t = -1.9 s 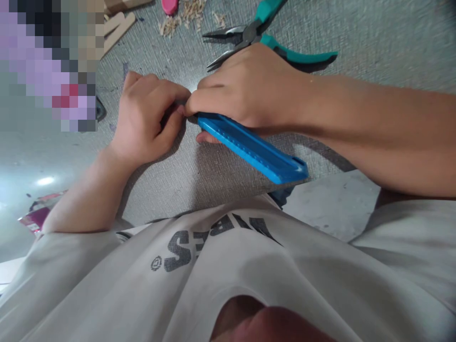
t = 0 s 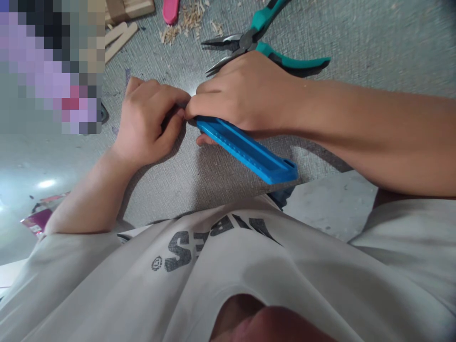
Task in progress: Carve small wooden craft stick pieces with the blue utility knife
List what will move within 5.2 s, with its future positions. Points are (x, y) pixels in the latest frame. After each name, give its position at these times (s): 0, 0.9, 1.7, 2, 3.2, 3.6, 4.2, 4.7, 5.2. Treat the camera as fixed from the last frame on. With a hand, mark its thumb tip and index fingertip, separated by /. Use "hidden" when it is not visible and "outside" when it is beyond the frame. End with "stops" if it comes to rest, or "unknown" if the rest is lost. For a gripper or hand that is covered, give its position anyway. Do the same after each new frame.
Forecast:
right hand: (194, 143)/(186, 107) (194, 141)/(185, 108) (186, 145)/(188, 109) (183, 144)/(188, 109) (186, 143)/(188, 107) stops

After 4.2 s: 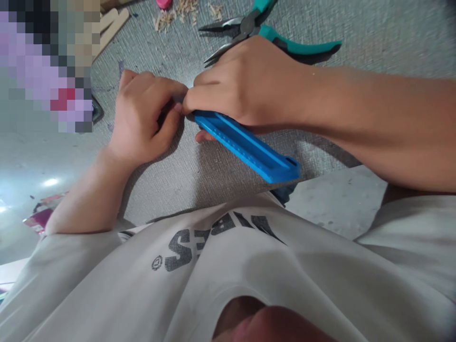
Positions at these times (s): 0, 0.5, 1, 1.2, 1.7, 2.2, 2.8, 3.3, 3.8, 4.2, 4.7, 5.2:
right hand: (186, 142)/(186, 101) (185, 141)/(184, 103) (186, 140)/(182, 102) (186, 142)/(184, 102) (186, 139)/(183, 102) (180, 143)/(181, 101) (180, 145)/(184, 103) (187, 140)/(186, 101) (179, 143)/(184, 101) (181, 139)/(185, 101) (183, 129)/(184, 101) (187, 123)/(187, 103)

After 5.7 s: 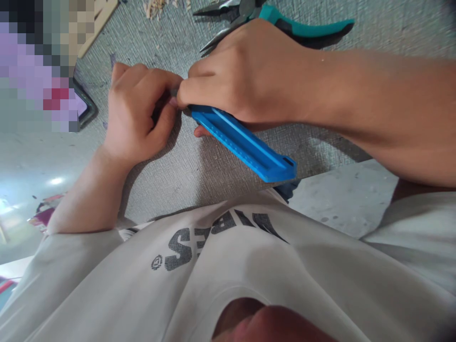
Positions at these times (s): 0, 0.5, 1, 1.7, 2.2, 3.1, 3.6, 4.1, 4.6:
right hand: (184, 112)/(184, 96) (182, 120)/(182, 97) (175, 131)/(182, 96) (184, 131)/(182, 96) (178, 125)/(183, 96) (183, 117)/(182, 95) (179, 122)/(183, 94) (181, 118)/(184, 96) (181, 117)/(182, 95)

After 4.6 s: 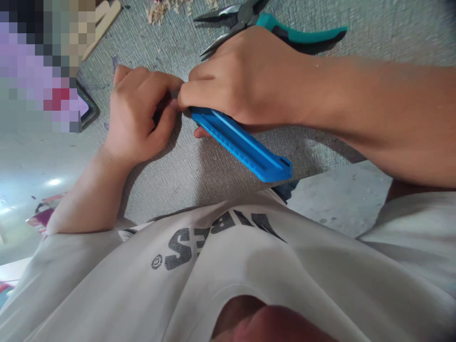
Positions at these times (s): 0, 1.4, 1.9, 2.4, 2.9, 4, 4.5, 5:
right hand: (182, 118)/(183, 98) (184, 137)/(184, 99) (187, 138)/(182, 98) (189, 137)/(182, 98) (190, 139)/(183, 99) (189, 136)/(185, 98) (186, 107)/(184, 99) (192, 102)/(185, 96)

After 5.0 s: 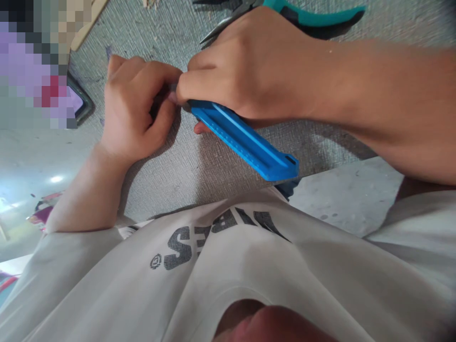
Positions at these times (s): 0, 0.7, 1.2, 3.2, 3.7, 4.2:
right hand: (191, 95)/(184, 90) (200, 86)/(187, 87) (215, 61)/(176, 113) unknown

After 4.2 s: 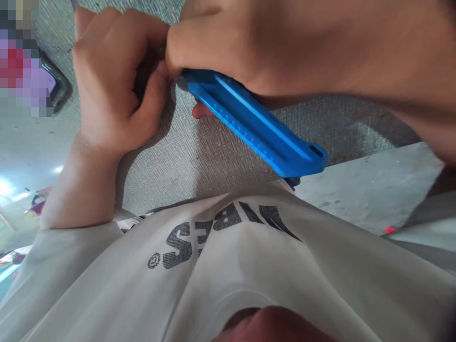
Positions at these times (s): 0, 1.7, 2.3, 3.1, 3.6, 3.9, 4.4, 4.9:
blue utility knife: (247, 122) (213, 101) (193, 115) (188, 101) outside hidden hidden hidden
small wooden craft stick: hidden (178, 65) hidden hidden hidden (181, 79) (184, 85) (178, 84)
left hand: (172, 78)/(170, 55) (166, 72)/(170, 63) (142, 71)/(172, 96) (186, 117)/(216, 81) unknown
right hand: (200, 41)/(219, 65) outside/(189, 50) (203, 34)/(200, 31) (185, 67)/(163, 37) unknown

